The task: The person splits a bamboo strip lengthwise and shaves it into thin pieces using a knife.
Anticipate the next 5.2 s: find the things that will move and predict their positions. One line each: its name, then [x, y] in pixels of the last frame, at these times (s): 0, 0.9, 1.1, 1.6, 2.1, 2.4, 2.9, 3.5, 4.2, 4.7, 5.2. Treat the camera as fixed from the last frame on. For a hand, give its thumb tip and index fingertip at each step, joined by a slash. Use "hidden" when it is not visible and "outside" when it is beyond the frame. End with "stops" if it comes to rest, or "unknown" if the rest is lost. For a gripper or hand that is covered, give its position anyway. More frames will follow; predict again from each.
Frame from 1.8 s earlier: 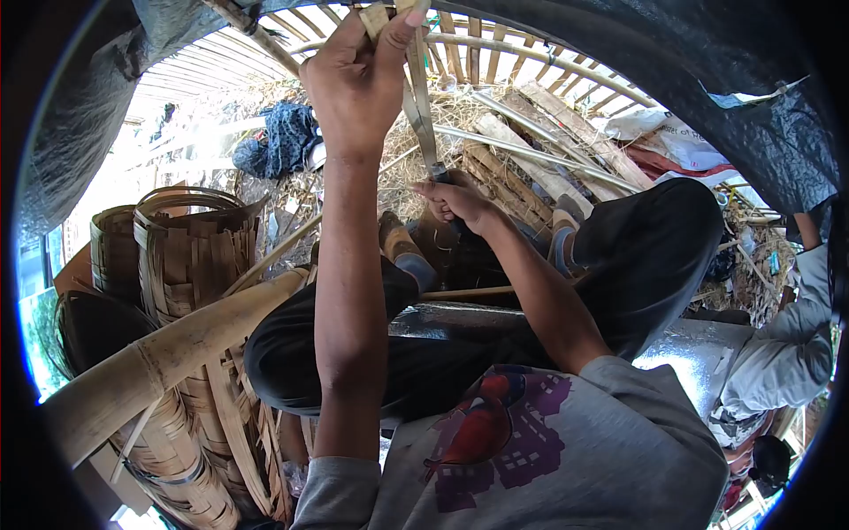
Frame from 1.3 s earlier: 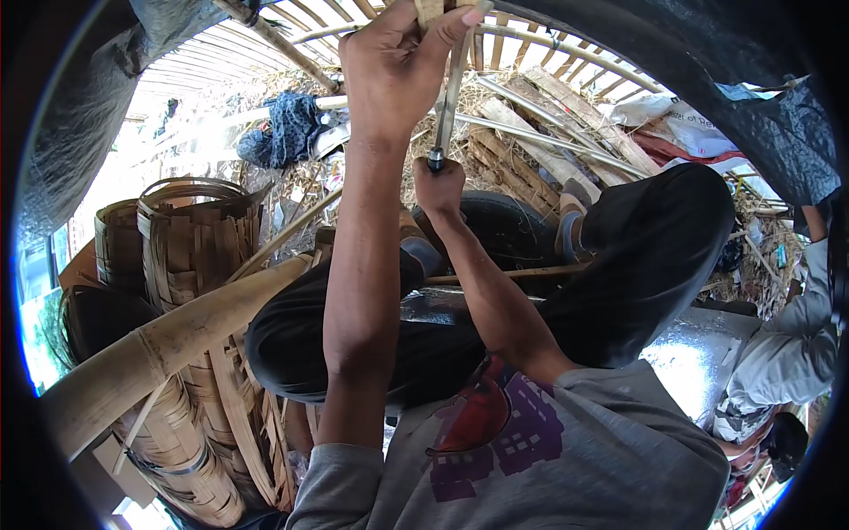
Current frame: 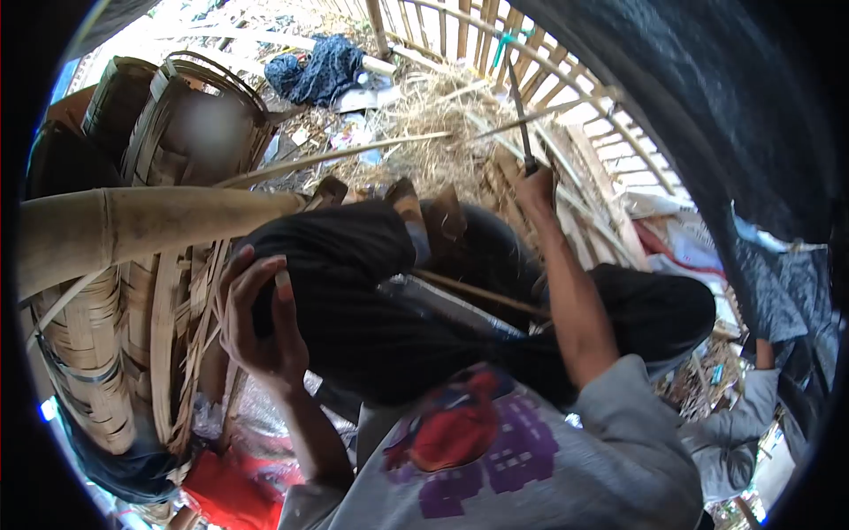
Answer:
black-handled knife: [524, 135] [554, 91] [632, 103] [633, 140] [761, 181] hidden [807, 189] [813, 348] [790, 315] [698, 223] [626, 177]
long split bamboo strip: [531, 118] [520, 59] [565, 95] [590, 124] [682, 229] [648, 226] [710, 188] [701, 310] [656, 237] [691, 244] [634, 142]
left hand: [285, 284]/[274, 263] [274, 268]/[272, 258] [280, 270]/[278, 261] [281, 284]/[273, 273] [279, 299]/[268, 288] [281, 296]/[270, 287] [273, 299]/[265, 288] [277, 302]/[265, 293] [277, 293]/[268, 281] [272, 293]/[265, 282] [254, 299]/[237, 270]
right hand: [522, 162]/[528, 161] [542, 113]/[556, 116] [609, 122]/[612, 131] [623, 179]/[628, 175] unknown

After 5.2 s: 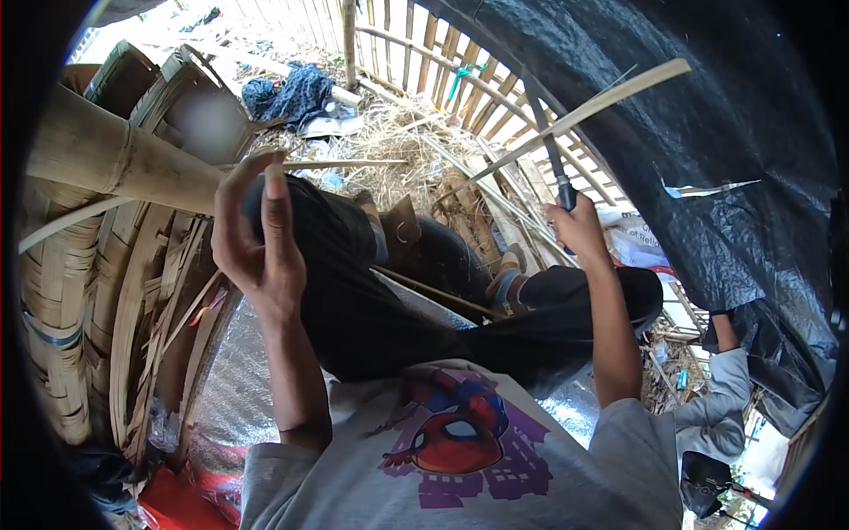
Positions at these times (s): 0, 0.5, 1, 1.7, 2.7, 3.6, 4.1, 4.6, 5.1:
black-handled knife: [553, 156] [485, 185] [476, 190] [466, 176] [484, 178] [471, 176] [471, 174] [469, 168] [468, 192]
long split bamboo strip: [557, 129] [479, 143] [504, 134] [527, 128] [532, 111] [522, 101] [562, 80] [534, 99] [544, 95]
left hand: [274, 178]/[266, 157] [562, 58]/[547, 33] [562, 54]/[554, 70] [578, 60]/[560, 81] [543, 37]/[560, 79] [532, 32]/[520, 60] [582, 69]/[567, 87] [563, 43]/[561, 70] [584, 93]/[574, 102]
right hand: [546, 208]/[556, 215] [479, 208]/[493, 224] [460, 200]/[469, 221] [455, 179]/[451, 190] [469, 192]/[481, 207] [456, 185]/[467, 200] [461, 168]/[452, 179] [448, 177]/[449, 188] [445, 195]/[445, 214]

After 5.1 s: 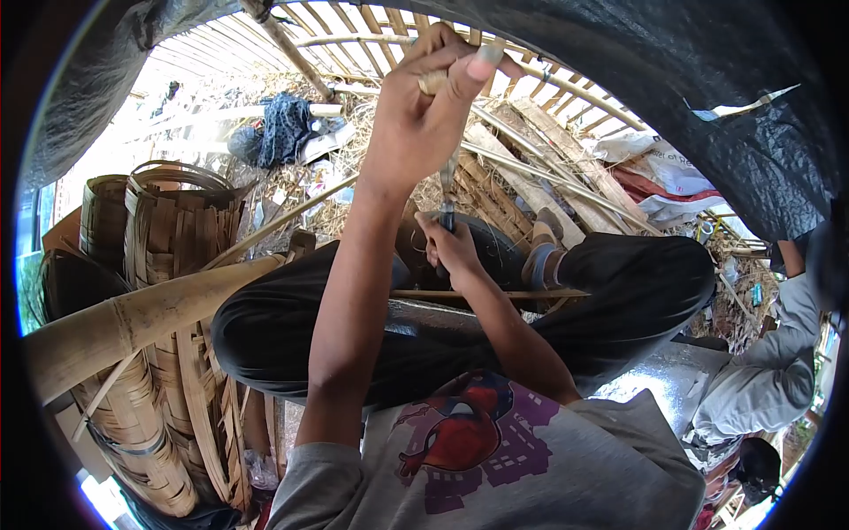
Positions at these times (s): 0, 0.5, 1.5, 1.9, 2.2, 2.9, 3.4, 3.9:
black-handled knife: [447, 201] [466, 188] [464, 195] [463, 190] [465, 196] [459, 194] [464, 195] [461, 187]
long split bamboo strip: [435, 90] [414, 142] [425, 142] [423, 138] [450, 139] [486, 151] [471, 153] [471, 154]
left hand: [484, 62]/[499, 66] [392, 51]/[392, 68] [369, 53]/[373, 105] [367, 50]/[391, 74] [410, 54]/[440, 58] [486, 81]/[482, 111] [344, 71]/[428, 109] [413, 58]/[420, 103]
right hand: [422, 215]/[430, 236] [461, 208]/[478, 207] [459, 218]/[475, 220] [464, 216]/[475, 213] [452, 220]/[467, 224] [451, 210]/[458, 217] [454, 222]/[466, 230] [456, 206]/[470, 218]

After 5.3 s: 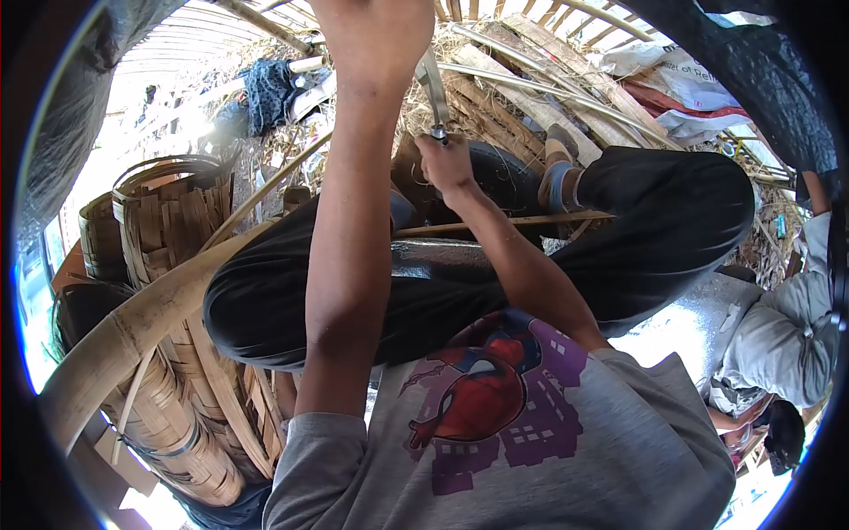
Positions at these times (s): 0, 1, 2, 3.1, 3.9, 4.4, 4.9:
black-handled knife: [435, 117] [450, 101] [435, 30] hidden hidden hidden hidden
long split bamboo strip: [424, 73] [382, 45] outside outside outside outside outside
left hand: outside outside [167, 163]/[158, 118] [188, 180]/[172, 128] [186, 192]/[168, 134] [196, 200]/[173, 141] [193, 196]/[172, 135]
right hand: [416, 137]/[427, 159] [433, 118]/[448, 122] [454, 76]/[470, 75] outside unknown

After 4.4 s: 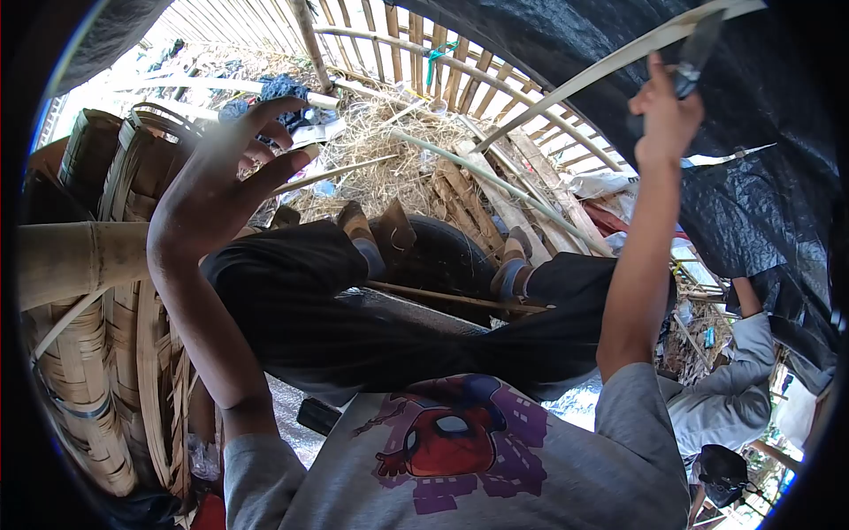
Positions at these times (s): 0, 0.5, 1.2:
black-handled knife: [691, 64] [672, 84] [663, 83]
long split bamboo strip: [597, 73] [613, 81] [598, 82]
right hand: [651, 58]/[656, 74] [626, 93]/[628, 107] [614, 102]/[619, 115]

